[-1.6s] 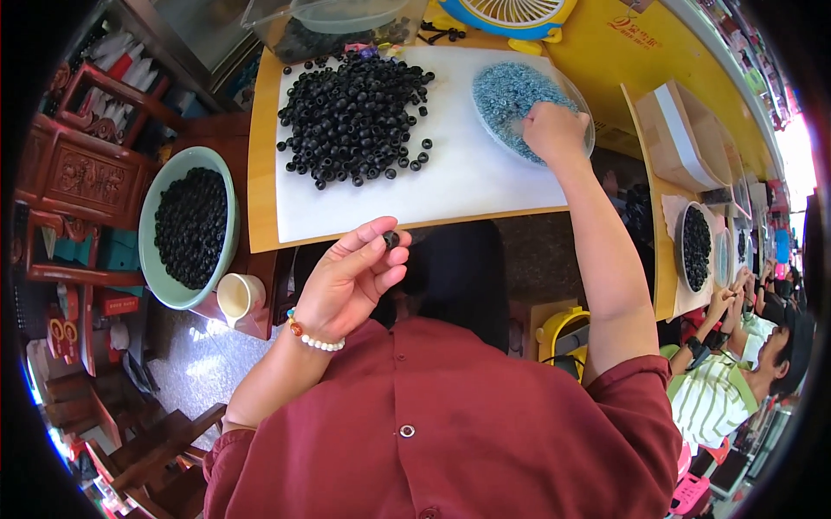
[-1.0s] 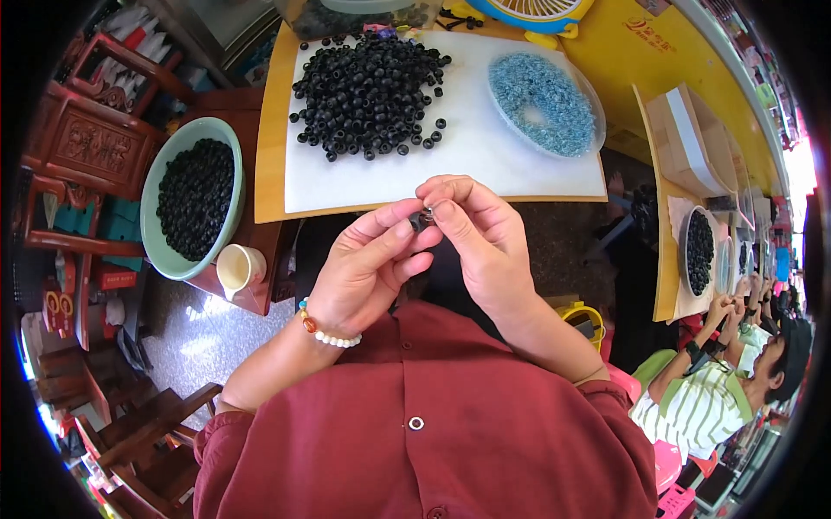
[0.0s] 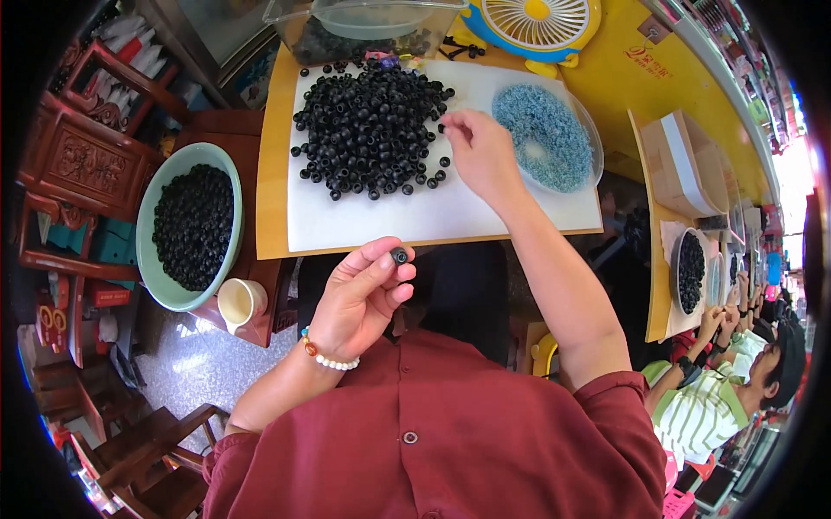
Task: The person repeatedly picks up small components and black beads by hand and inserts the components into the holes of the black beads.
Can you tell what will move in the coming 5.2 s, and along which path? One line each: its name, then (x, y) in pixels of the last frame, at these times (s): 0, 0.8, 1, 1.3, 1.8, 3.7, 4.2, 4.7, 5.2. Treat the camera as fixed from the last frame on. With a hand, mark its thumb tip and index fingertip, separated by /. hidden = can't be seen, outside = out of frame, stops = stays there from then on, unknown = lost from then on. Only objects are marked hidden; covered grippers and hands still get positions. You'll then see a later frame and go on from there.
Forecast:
black bead: (400, 256) (403, 256) (411, 270) (413, 284) (409, 294) hidden hidden hidden hidden
black bead: hidden (440, 215) (433, 264) (428, 291) (424, 298) hidden hidden hidden hidden
black bead: hidden (446, 133) (446, 133) (446, 133) (446, 133) (446, 133) (446, 133) (457, 126) (449, 162)
small translucent blue component: (400, 256) (403, 256) (412, 271) hidden hidden hidden hidden hidden hidden
small translucent blue component: hidden hidden hidden hidden hidden hidden hidden (529, 143) (467, 188)
left hand: (385, 254)/(395, 238) (387, 257)/(398, 235) (395, 270)/(410, 249) (398, 283)/(413, 263) (406, 300)/(410, 273) (195, 233)/(189, 217) (428, 141)/(431, 129) (450, 130)/(457, 127) (463, 191)/(465, 187)
right hand: (451, 130)/(451, 120) (453, 209)/(443, 198) (450, 262)/(440, 245) (446, 287)/(435, 276) (444, 294)/(435, 284) (539, 144)/(541, 144) (533, 150)/(534, 149) (537, 144)/(535, 139) (483, 186)/(476, 180)

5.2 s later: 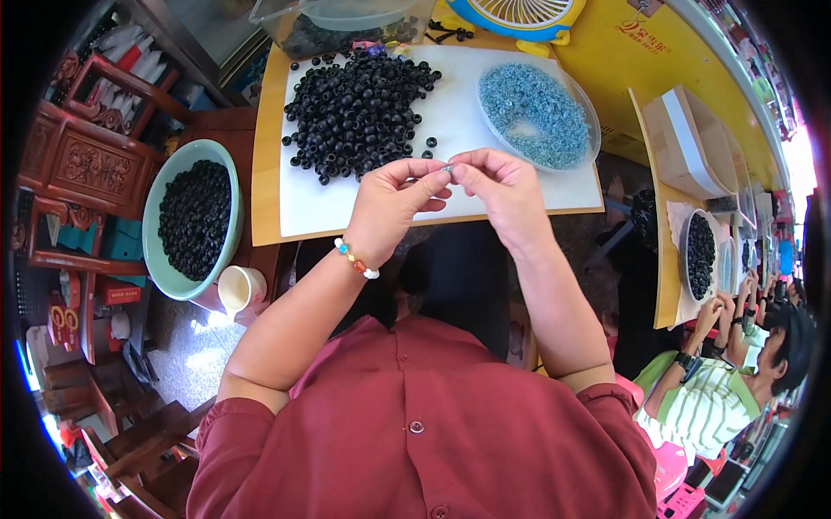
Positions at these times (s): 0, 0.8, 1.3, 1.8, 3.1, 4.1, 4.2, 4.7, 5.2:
black bead: (433, 144) (418, 213) (424, 240) (402, 275) (406, 286) (372, 240) (371, 238) (390, 258) (389, 274)
black bead: hidden hidden hidden hidden hidden hidden hidden (416, 231) (398, 282)
small translucent blue component: (448, 167) (448, 196) (449, 219) (422, 274) (410, 285) (373, 240) (372, 238) (392, 258) hidden
left hand: (443, 170)/(448, 166) (409, 194)/(425, 199) (409, 234)/(430, 221) (392, 281)/(399, 250) (407, 293)/(404, 275) (366, 244)/(368, 227) (364, 243)/(368, 226) (378, 261)/(384, 240) (378, 279)/(386, 255)
right hand: (464, 165)/(457, 159) (464, 176)/(462, 162) (461, 222)/(452, 209) (437, 277)/(430, 261) (428, 288)/(422, 268) (431, 94)/(433, 88) (428, 102)/(429, 97) (434, 224)/(421, 217) (417, 270)/(407, 269)

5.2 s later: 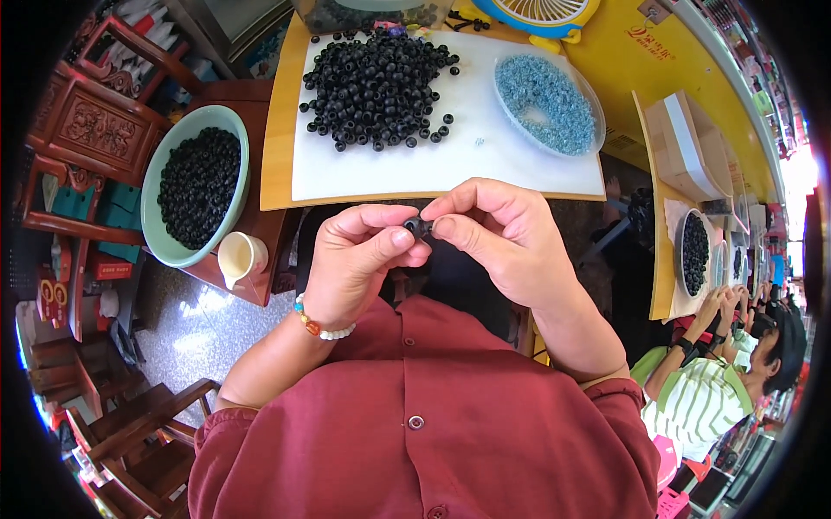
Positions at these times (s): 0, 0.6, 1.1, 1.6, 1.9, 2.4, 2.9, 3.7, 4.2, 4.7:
black bead: (413, 227) (414, 227) (410, 226) (413, 248) (409, 240) (388, 227) hidden hidden hidden hidden
black bead: (427, 228) (426, 229) (423, 226) (425, 248) (422, 243) (397, 230) hidden hidden hidden hidden
small translucent blue component: (479, 141) (479, 141) (479, 141) (479, 141) (479, 141) (479, 141) (479, 142) (481, 146) (434, 166) (436, 163)
left hand: (403, 230)/(411, 208) (411, 238)/(412, 207) (410, 239)/(408, 215) (418, 260)/(413, 235) (411, 257)/(407, 225) (394, 249)/(390, 223) (207, 186)/(200, 172) (422, 151)/(421, 139) (435, 159)/(436, 165) (435, 158)/(435, 171)
right hand: (448, 217)/(437, 217) (446, 216)/(436, 216) (451, 220)/(434, 211) (441, 232)/(421, 241) (436, 230)/(417, 238) (412, 223)/(402, 228) (491, 147)/(490, 138) (490, 152)/(494, 149) (448, 166)/(445, 163) (448, 164)/(447, 158)

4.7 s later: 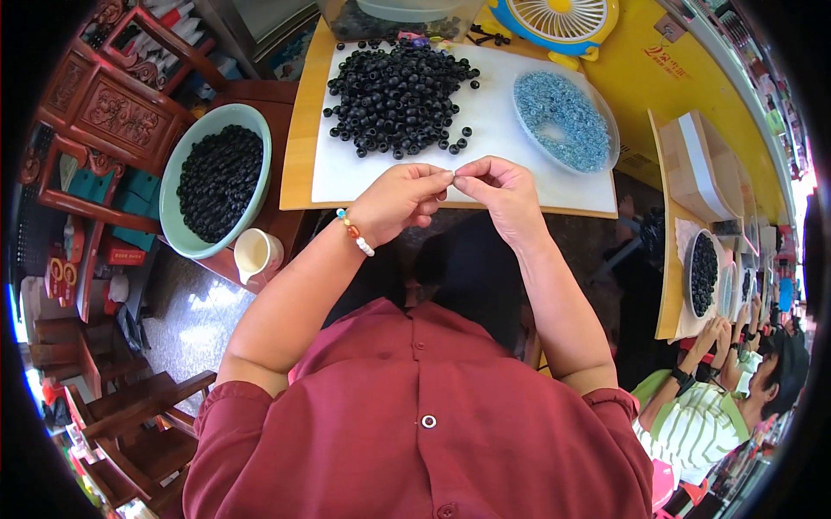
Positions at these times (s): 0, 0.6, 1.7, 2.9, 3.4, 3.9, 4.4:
black bead: hidden (425, 191) hidden (433, 246) (424, 232) (432, 234) (403, 202)
small translucent blue component: (453, 175) (445, 175) (444, 201) (451, 239) (447, 237) (421, 212) (403, 196)
left hand: (453, 170)/(452, 183) (443, 164)/(442, 184) (436, 191)/(442, 208) (433, 259)/(429, 218) (406, 223)/(434, 215) (419, 230)/(435, 217) (394, 197)/(412, 192)
right hand: (465, 177)/(465, 171) (460, 179)/(461, 177) (459, 204)/(458, 195) (463, 250)/(465, 234) (460, 250)/(461, 232) (444, 241)/(452, 230) (473, 125)/(473, 119)

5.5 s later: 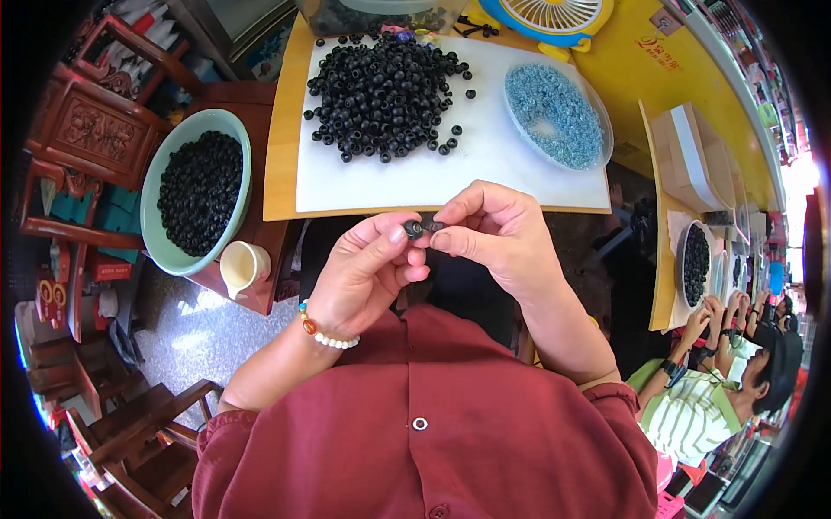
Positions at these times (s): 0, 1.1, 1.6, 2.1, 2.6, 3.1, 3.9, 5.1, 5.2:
black bead: (413, 230) (429, 281) (425, 285) (427, 298) (388, 252) hidden hidden hidden hidden
black bead: (431, 226) (442, 277) (438, 286) hidden hidden hidden hidden hidden hidden
black bead: (444, 149) (444, 149) (444, 149) (444, 149) (444, 149) (444, 149) (450, 164) (438, 285) (429, 273)
small translucent blue component: hidden hidden hidden hidden hidden hidden (473, 154) (439, 282) (430, 270)
left hand: (395, 225)/(416, 215) (423, 286)/(432, 259) (420, 286)/(431, 265) (424, 301)/(437, 283) (388, 258)/(396, 242) (212, 191)/(205, 177) (448, 167)/(450, 155) (428, 280)/(439, 268) (421, 266)/(430, 255)
right hand: (447, 235)/(451, 216) (456, 284)/(459, 267) (460, 280)/(446, 266) (447, 291)/(434, 290) (413, 253)/(398, 248) (472, 158)/(474, 150) (485, 155)/(486, 149) (448, 277)/(462, 273) (438, 265)/(448, 270)

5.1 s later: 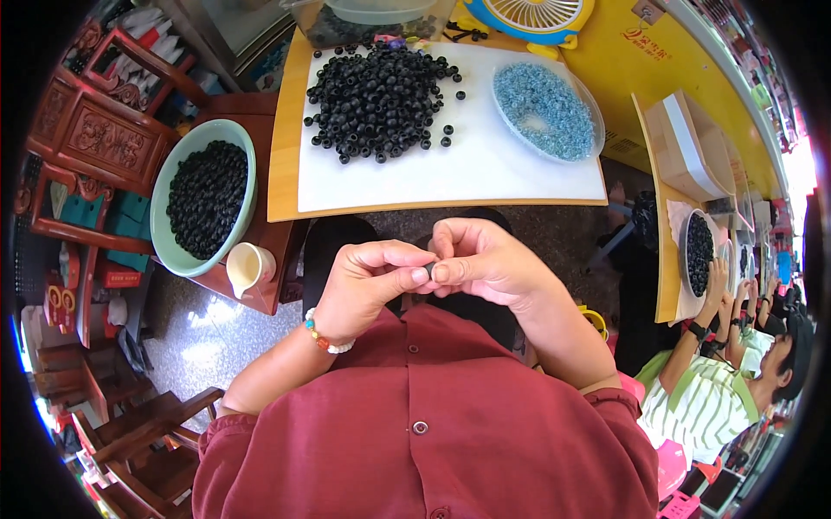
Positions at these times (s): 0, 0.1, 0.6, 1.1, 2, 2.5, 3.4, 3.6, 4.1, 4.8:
black bead: (430, 270) (422, 259) (386, 212) (384, 201) (408, 237) (408, 241) (397, 252) (397, 252) (414, 260) (400, 254)
small translucent blue component: (431, 267) (423, 257) (386, 213) (384, 203) hidden hidden hidden hidden hidden hidden
left hand: (421, 267)/(432, 255) (414, 254)/(423, 243) (376, 212)/(385, 199) (370, 202)/(381, 186) (398, 238)/(408, 217) (407, 252)/(412, 224) (405, 263)/(408, 239) (404, 261)/(406, 238) (414, 266)/(421, 243) (407, 260)/(411, 238)
right hand: (439, 261)/(453, 258) (430, 251)/(441, 257) (456, 112)/(451, 107) (448, 93)/(448, 95) (430, 226)/(429, 236) (430, 228)/(428, 239) (416, 238)/(406, 251) (419, 239)/(400, 250) (443, 249)/(409, 257) (417, 245)/(396, 251)

